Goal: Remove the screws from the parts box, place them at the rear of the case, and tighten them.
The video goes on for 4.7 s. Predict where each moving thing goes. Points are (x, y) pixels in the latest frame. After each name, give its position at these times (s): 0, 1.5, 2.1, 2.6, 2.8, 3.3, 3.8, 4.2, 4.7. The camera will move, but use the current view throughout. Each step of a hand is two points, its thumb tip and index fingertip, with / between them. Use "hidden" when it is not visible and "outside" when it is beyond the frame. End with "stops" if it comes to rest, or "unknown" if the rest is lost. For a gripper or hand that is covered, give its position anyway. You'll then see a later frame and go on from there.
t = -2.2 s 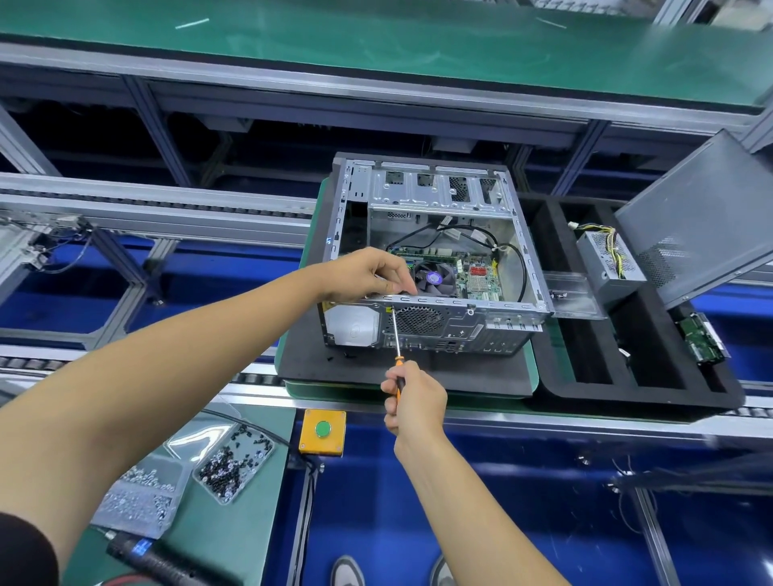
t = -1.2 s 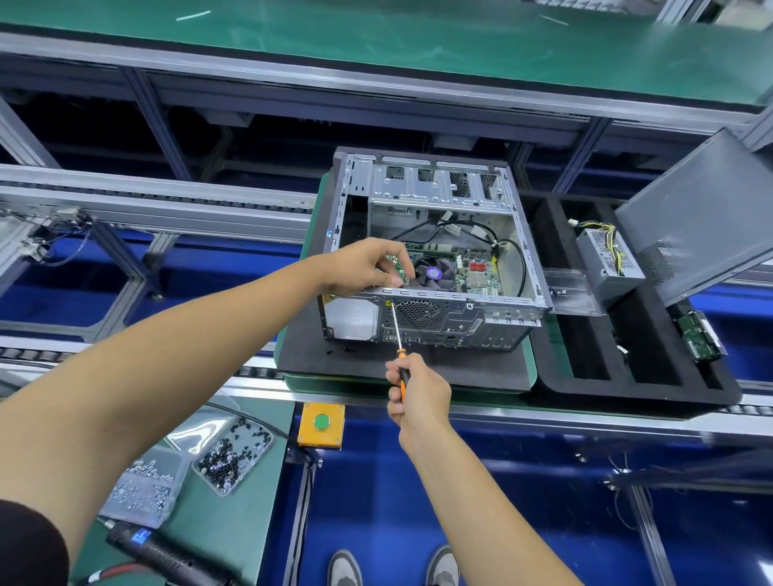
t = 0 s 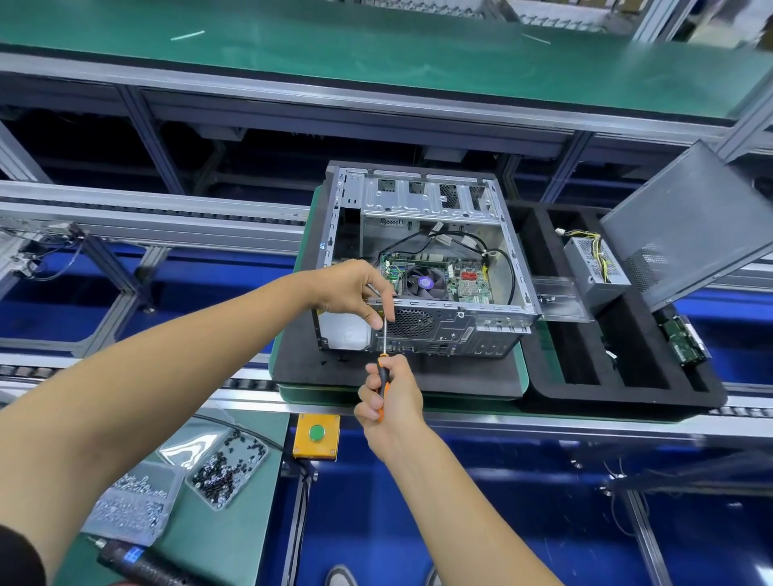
right hand: (373, 365)/(368, 372) (390, 365)/(390, 369) (368, 369)/(376, 374) (364, 371)/(371, 377) (361, 371)/(364, 376) (370, 367)/(374, 370) (384, 361)/(388, 363) (367, 359)/(380, 373) (376, 354)/(378, 358)

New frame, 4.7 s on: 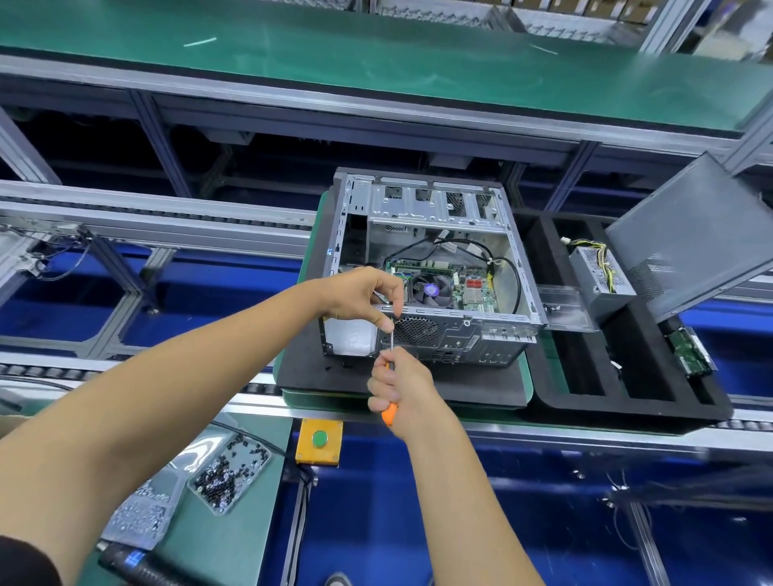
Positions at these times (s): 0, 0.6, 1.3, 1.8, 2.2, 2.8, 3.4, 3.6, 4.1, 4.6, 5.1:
right hand: (381, 362)/(383, 366) (377, 363)/(377, 363) (375, 379)/(382, 379) (396, 373)/(396, 381) (401, 373)/(398, 382) (390, 377)/(389, 383) (381, 372)/(382, 379) (392, 363)/(401, 365) (367, 366)/(377, 380) (379, 372)/(400, 368) (369, 372)/(372, 370)

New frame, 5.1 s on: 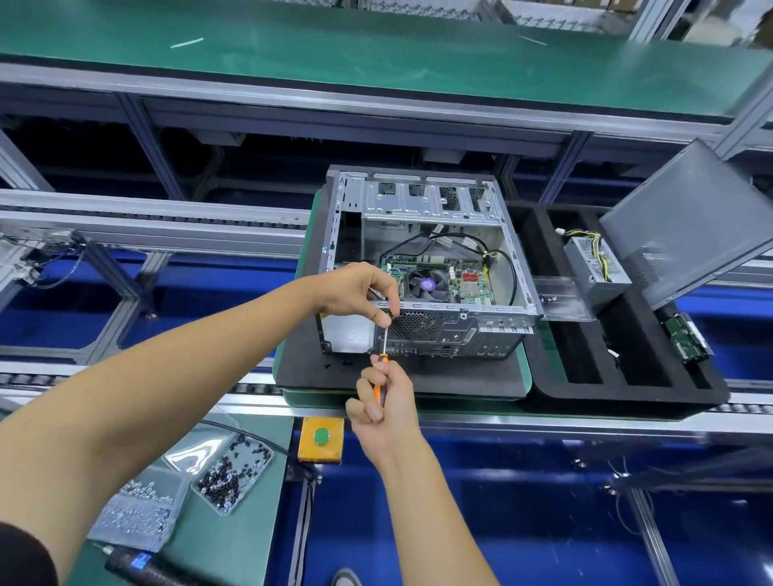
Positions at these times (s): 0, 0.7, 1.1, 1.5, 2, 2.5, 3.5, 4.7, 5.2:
orange-handled screwdriver: (383, 360) (384, 363) (389, 356) (383, 359) (390, 353) (388, 364) (382, 391) (392, 389) (406, 397)
left hand: (393, 326)/(396, 314) (392, 326)/(397, 315) (398, 309)/(401, 291) (392, 294)/(405, 295) (394, 296)/(410, 295) (394, 297)/(413, 294) (388, 288)/(397, 278) (359, 350)/(366, 354) (368, 346)/(377, 353)
right hand: (368, 368)/(371, 365) (374, 362)/(377, 368) (386, 368)/(396, 371) (374, 356)/(375, 363) (387, 368)/(390, 371) (377, 359)/(377, 366) (379, 404)/(382, 405) (398, 398)/(397, 402) (411, 404)/(412, 408)

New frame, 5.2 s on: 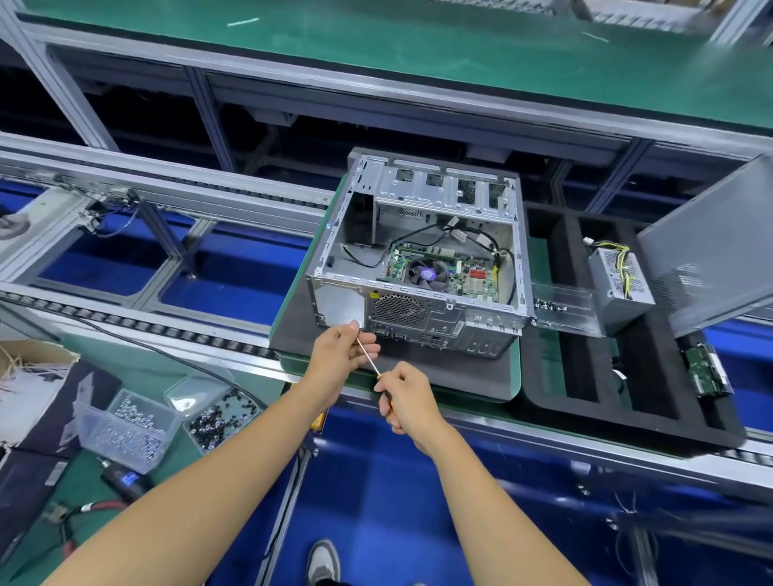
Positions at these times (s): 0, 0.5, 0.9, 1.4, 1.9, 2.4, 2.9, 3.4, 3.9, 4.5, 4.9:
orange-handled screwdriver: (380, 377) (392, 376) (408, 383) (424, 381) (417, 373) stops
left hand: (354, 323)/(363, 332) (370, 324)/(376, 334) (388, 331)/(393, 341) (423, 338)/(430, 345) (420, 333)/(427, 341) (418, 331)/(425, 338) (410, 321)/(400, 325) (462, 288)/(434, 283) (443, 293)/(429, 292) (433, 292)/(424, 291) (437, 290)/(422, 291)
right hand: (385, 384)/(384, 388) (397, 389)/(396, 392) (411, 395)/(412, 398) (423, 395)/(421, 395) (415, 384)/(414, 385) (403, 382)/(410, 386) (411, 379)/(402, 385) (409, 381)/(413, 389) (411, 386)/(403, 394) (418, 384)/(402, 389) (410, 384)/(408, 395)

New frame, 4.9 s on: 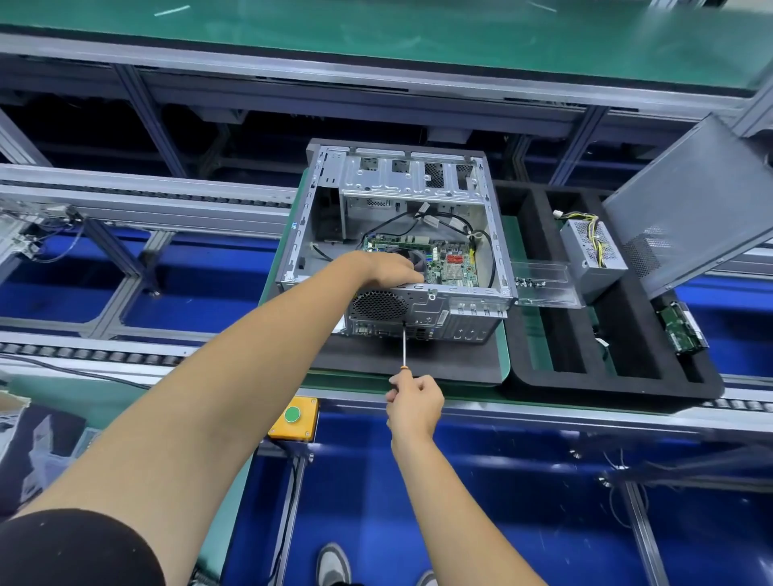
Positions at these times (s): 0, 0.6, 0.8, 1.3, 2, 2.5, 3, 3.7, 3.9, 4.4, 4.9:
left hand: (417, 280)/(401, 284) (422, 282)/(402, 285) (433, 283)/(408, 277) (423, 282)/(411, 281) (428, 282)/(397, 274) (427, 282)/(396, 281) (430, 280)/(397, 272) (421, 281)/(406, 275) stops
right hand: (401, 381)/(400, 392) (398, 382)/(400, 387) (399, 382)/(401, 387) (396, 382)/(398, 386) (399, 380)/(399, 385) (401, 379)/(401, 384) (403, 378)/(402, 385) (406, 379)/(402, 386) (405, 380)/(400, 388) (391, 381)/(394, 384) (402, 384)/(416, 386)

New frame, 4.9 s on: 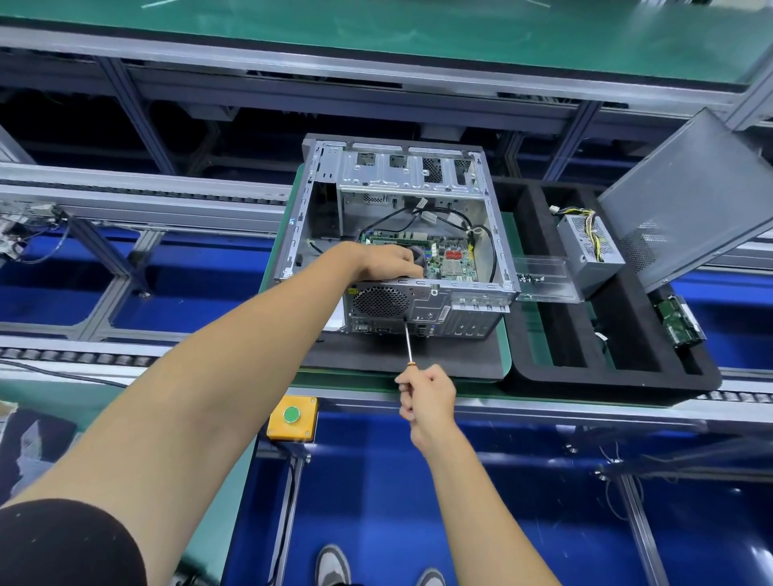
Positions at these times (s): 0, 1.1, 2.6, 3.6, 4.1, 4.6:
left hand: (419, 276)/(403, 272) (418, 274)/(403, 279) (419, 273)/(402, 277) (395, 364)/(409, 399) (402, 366)/(413, 391) (401, 369)/(400, 395)
right hand: (404, 381)/(418, 383) (409, 374)/(409, 372) (391, 372)/(384, 366) (396, 366)/(388, 371) (402, 292)/(398, 270) (399, 286)/(409, 290)

